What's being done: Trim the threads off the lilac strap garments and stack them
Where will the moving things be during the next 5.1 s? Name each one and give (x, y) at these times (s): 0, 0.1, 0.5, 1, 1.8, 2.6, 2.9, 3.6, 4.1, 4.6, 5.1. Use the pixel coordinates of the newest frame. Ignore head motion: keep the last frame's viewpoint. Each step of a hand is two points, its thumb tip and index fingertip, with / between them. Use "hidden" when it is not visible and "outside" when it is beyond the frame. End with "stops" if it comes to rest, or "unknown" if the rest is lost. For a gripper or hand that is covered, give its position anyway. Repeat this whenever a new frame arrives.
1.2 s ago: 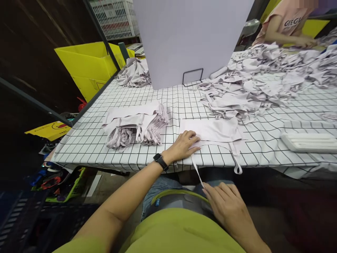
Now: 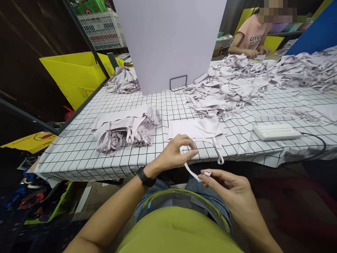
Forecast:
lilac strap garment: (195, 131) (194, 130) (204, 134) (209, 143) (192, 123) (192, 122) (191, 122) (192, 121) (193, 121) (197, 117) (202, 93)
left hand: (199, 152)/(195, 154) (204, 165)/(200, 168) (202, 175)/(198, 176) (202, 180)/(194, 180) (189, 140)/(190, 139) (191, 135)/(191, 139) (192, 137)/(189, 143) (178, 136)/(184, 135) (171, 124)/(173, 122) (170, 119)/(171, 117) (165, 102)/(168, 103)
right hand: (201, 177)/(200, 176) (197, 176)/(195, 176) (194, 178)/(189, 180) (197, 186)/(193, 184) (197, 141)/(199, 147) (191, 130)/(195, 137) (190, 131)/(193, 138) (212, 123)/(214, 130) (215, 118)/(222, 119) (220, 113)/(223, 112) (234, 89)/(240, 92)

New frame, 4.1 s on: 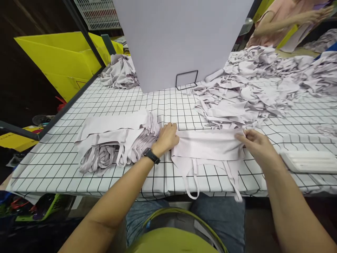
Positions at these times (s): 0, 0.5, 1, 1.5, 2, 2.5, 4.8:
lilac strap garment: (208, 149) (216, 151) (255, 156) hidden outside (109, 126) (106, 129)
left hand: (174, 135)/(176, 131) (174, 131)/(175, 129) (168, 117)/(173, 119) (127, 94)/(124, 73) outside (88, 123)/(87, 116) (165, 117)/(172, 112)
right hand: (232, 135)/(241, 137) (243, 134)/(246, 131) (287, 115)/(286, 114) unknown

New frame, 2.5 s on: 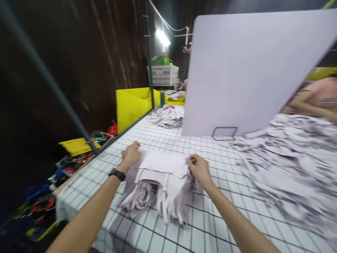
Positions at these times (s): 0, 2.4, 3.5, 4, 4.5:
lilac strap garment: hidden (307, 252) (284, 234) outside outside
left hand: (137, 153)/(138, 147) (223, 178)/(233, 177) (202, 190)/(216, 180) outside (229, 208)/(229, 211)

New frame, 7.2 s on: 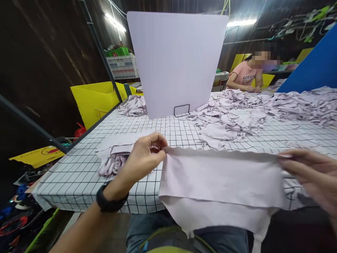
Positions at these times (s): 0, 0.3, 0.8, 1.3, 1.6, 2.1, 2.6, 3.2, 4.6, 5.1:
lilac strap garment: (221, 186) (197, 165) (193, 164) (192, 164) (191, 164) (192, 165) (193, 163) (196, 163) (196, 159) (194, 159)
left hand: (164, 152)/(167, 150) (165, 150)/(171, 148) (211, 188)/(224, 187) (219, 195)/(226, 190) (219, 193)/(226, 190) (218, 194)/(227, 191) (221, 195)/(232, 191) (227, 202)/(229, 207) (204, 166)/(206, 169) (205, 165)/(205, 170)
right hand: (275, 157)/(277, 155) (219, 153)/(219, 152) (226, 200)/(225, 204) (244, 252)/outside outside outside outside (228, 208)/(234, 238) (208, 164)/(212, 177) (204, 158)/(209, 171)

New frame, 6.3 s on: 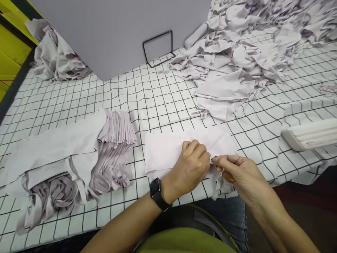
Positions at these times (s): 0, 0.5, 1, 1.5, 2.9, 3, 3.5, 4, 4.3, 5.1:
lilac strap garment: (190, 150) (189, 149) (194, 150) (195, 161) (194, 207) (193, 199) (192, 178) (193, 161) (192, 160) (190, 158)
left hand: (207, 157)/(205, 164) (207, 158)/(204, 164) (206, 159)/(205, 166) (167, 178)/(172, 178) outside outside (186, 226)/(182, 235) (174, 164)/(174, 167) (174, 162)/(176, 166) (173, 165)/(171, 173)
right hand: (208, 157)/(219, 169) (209, 157)/(218, 167) (216, 165)/(215, 172) (176, 210)/(178, 210) outside/(202, 249) outside/(196, 246) (188, 235)/(182, 221) (181, 184)/(185, 195) (174, 173)/(181, 189) (175, 171)/(184, 184)

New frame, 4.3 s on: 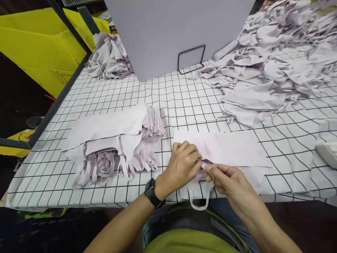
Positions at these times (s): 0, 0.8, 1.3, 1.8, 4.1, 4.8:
lilac strap garment: (220, 156) (218, 155) (219, 155) (221, 156) hidden (120, 132)
left hand: (199, 158)/(200, 161) (200, 159)/(196, 167) (203, 162)/(197, 169) (186, 166)/(193, 169) unknown
right hand: (204, 163)/(208, 181) (202, 163)/(210, 177) (203, 163)/(208, 175) (217, 185)/(224, 205) unknown

